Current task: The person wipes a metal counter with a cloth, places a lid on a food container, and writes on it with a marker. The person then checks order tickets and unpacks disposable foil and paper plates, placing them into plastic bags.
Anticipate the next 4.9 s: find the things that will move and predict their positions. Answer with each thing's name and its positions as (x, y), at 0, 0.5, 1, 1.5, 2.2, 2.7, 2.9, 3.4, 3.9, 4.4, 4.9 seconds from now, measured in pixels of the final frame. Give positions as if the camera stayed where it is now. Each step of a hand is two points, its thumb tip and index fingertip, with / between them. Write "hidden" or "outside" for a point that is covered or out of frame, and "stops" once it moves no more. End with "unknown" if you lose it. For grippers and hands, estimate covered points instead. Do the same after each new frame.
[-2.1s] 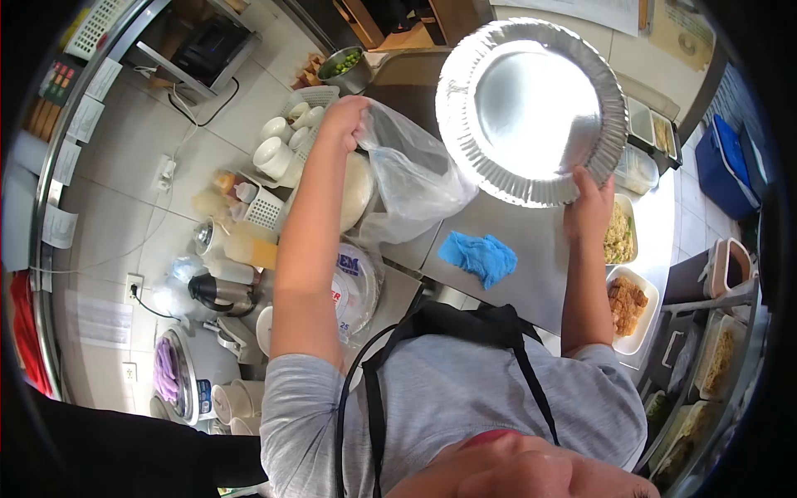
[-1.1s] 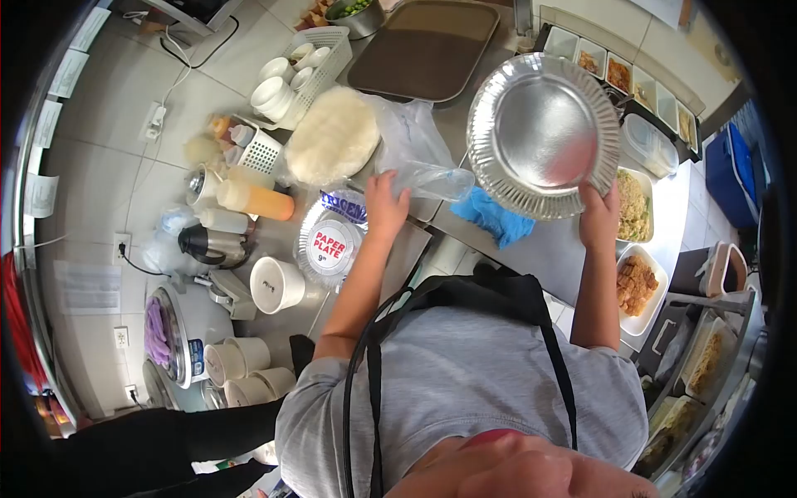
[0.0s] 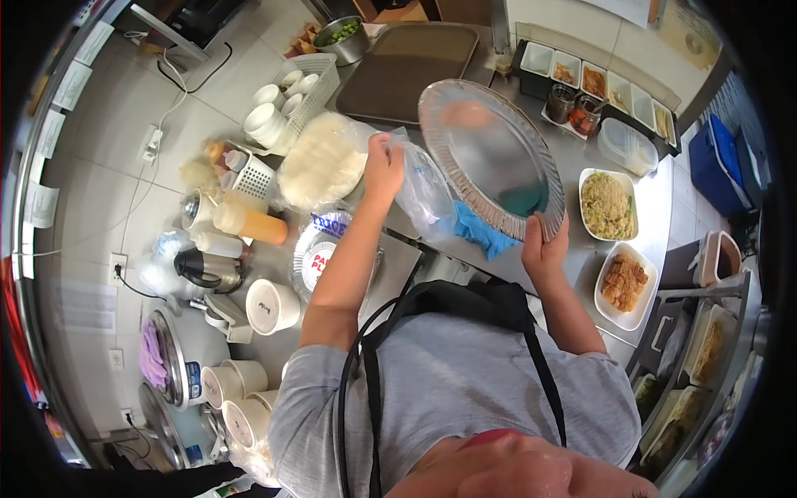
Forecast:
stack of silver foil plates: (491, 158) (490, 157) (506, 79) (477, 68) (493, 238) (482, 209) (483, 202) (490, 186) (461, 190) (429, 174) (428, 167)
clear plastic bag: (421, 184) (391, 186) (359, 141) (364, 141) (433, 149) (444, 158) (442, 159) (434, 160) (418, 141) (430, 157) (429, 159)
bundle of white paper-wrapped utensils: hidden (398, 166) (366, 182) (365, 169) (414, 153) (414, 153) (414, 153) (414, 153) (414, 153) hidden hidden
left hand: (396, 151)/(385, 142) (384, 207)/(381, 199) (320, 105)/(335, 104) (352, 68)/(358, 71) (482, 153)/(470, 147) (442, 176)/(428, 162) (426, 179)/(415, 175) (436, 205)/(429, 206) (453, 144)/(447, 137) (485, 173)/(485, 170) (376, 197)/(369, 195)
right hand: (533, 218)/(550, 191) (531, 199)/(543, 169) (571, 118)/(574, 84) (550, 98)/(554, 62) (545, 250)/(543, 224) (528, 221)/(527, 206) (527, 219)/(527, 204) (525, 209)/(528, 193) (481, 226)/(491, 202) (451, 197)/(447, 190) (455, 189)/(453, 187)

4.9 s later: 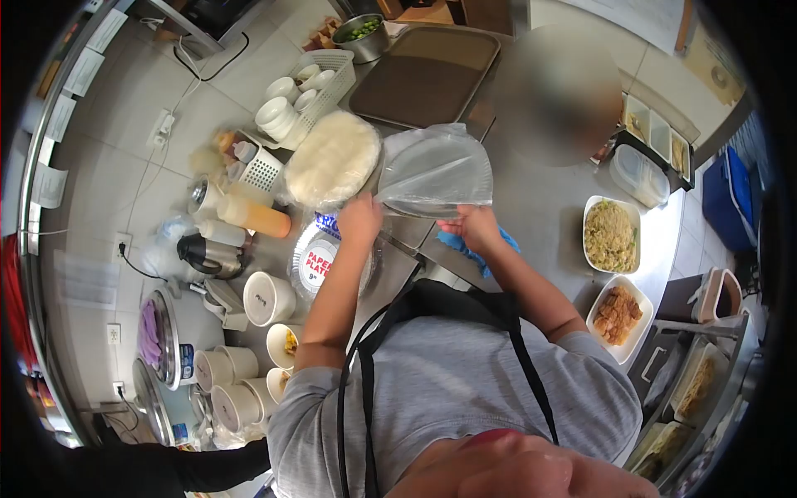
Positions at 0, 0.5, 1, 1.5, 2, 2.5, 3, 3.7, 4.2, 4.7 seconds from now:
stack of silver foil plates: (435, 177) (419, 188) (410, 191) (414, 181) (418, 180) stops
clear plastic bag: (435, 172) (424, 191) (412, 195) (420, 181) (432, 181) (431, 182) (415, 198) (418, 195) (419, 197) (415, 178)
bundle of white paper-wrapped utensils: hidden hidden hidden hidden (493, 198) (473, 206) (382, 191) (404, 179) (401, 180) (403, 170)
left hand: (377, 204)/(371, 202) (438, 235)/(434, 237) (432, 235)/(430, 234) (403, 218)/(403, 208) (438, 214)/(432, 203) (425, 193)/(421, 191) (445, 206)/(443, 202) (449, 260)/(445, 232) (422, 254)/(406, 218) (399, 205)/(401, 197)
right hand: (457, 204)/(456, 201) (432, 212)/(436, 209) (416, 221)/(416, 215) (437, 215)/(435, 209) (531, 217)/(529, 202) (516, 226)/(510, 205) (420, 202)/(417, 186) (447, 193)/(432, 174) (486, 183)/(479, 163) (491, 154)/(490, 147)

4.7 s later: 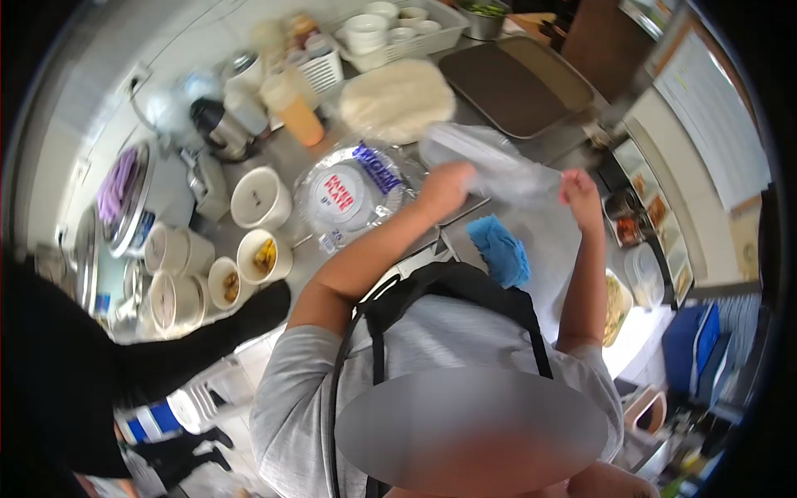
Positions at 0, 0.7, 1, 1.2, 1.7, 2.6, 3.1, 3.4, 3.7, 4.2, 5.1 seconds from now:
stack of silver foil plates: (476, 162) (484, 157) (473, 196) (471, 187) (473, 177) (482, 186) (482, 174) (483, 170) (486, 167) (497, 173) (486, 171)
clear plastic bag: (488, 166) (501, 147) (474, 199) (475, 189) (491, 170) (485, 193) (485, 177) stops
bundle of white paper-wrapped utensils: (479, 152) (484, 177) (486, 187) (481, 175) (489, 161) (486, 172) (485, 162) (479, 153) (480, 153) (485, 154) (486, 155)
left hand: (465, 181)/(471, 175) (452, 98)/(460, 107) (419, 212)/(423, 214) (413, 193)/(420, 196) (419, 121)/(430, 123) (444, 194)/(444, 204) (450, 181)/(434, 174) (439, 165)/(417, 157) (258, 154)/(253, 155) (205, 199)/(203, 204) (200, 179)/(199, 180)
right hand: (561, 187)/(561, 180) (553, 149)/(558, 146) (497, 250)/(497, 242) (510, 224)/(515, 211) (544, 197)/(543, 188) (528, 219)/(523, 224) (528, 194)/(540, 197) (521, 181)/(535, 180) (522, 180)/(537, 181) stops

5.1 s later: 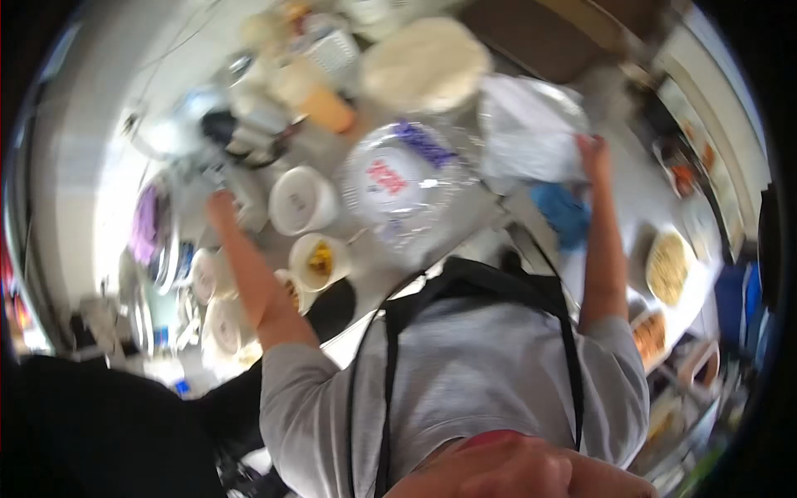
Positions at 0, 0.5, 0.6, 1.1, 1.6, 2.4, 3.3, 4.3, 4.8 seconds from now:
stack of silver foil plates: (533, 124) (556, 130) (558, 129) (555, 128) (556, 124) (542, 127) (456, 40) (411, 57) (411, 57)
clear plastic bag: (533, 131) (578, 141) (580, 140) (576, 137) (576, 129) (559, 124) (460, 39) (410, 55) (410, 55)
bundle of white paper-wrapped utensils: (533, 110) (545, 107) (544, 103) (542, 106) (555, 119) (544, 118) (460, 29) (417, 51) (417, 51)
labelled pack of paper plates: (401, 178) (401, 178) (401, 178) (401, 178) (401, 178) (401, 178) (400, 173) (432, 146) (415, 186)
left hand: (230, 195)/(229, 196) (556, 140)/(572, 122) (565, 139)/(586, 124) (563, 134)/(583, 119) (534, 91)/(524, 67) (524, 178)/(533, 152) (429, 215)/(408, 190) (402, 219)/(400, 205) (364, 199)/(385, 186)
right hand: (577, 139)/(594, 136) (581, 138)/(593, 140) (582, 139)/(595, 140) (582, 139)/(595, 142) (586, 135)/(600, 132) (570, 141)/(584, 131) (480, 56)/(473, 58) (485, 123)/(486, 69) (500, 205)/(481, 191)

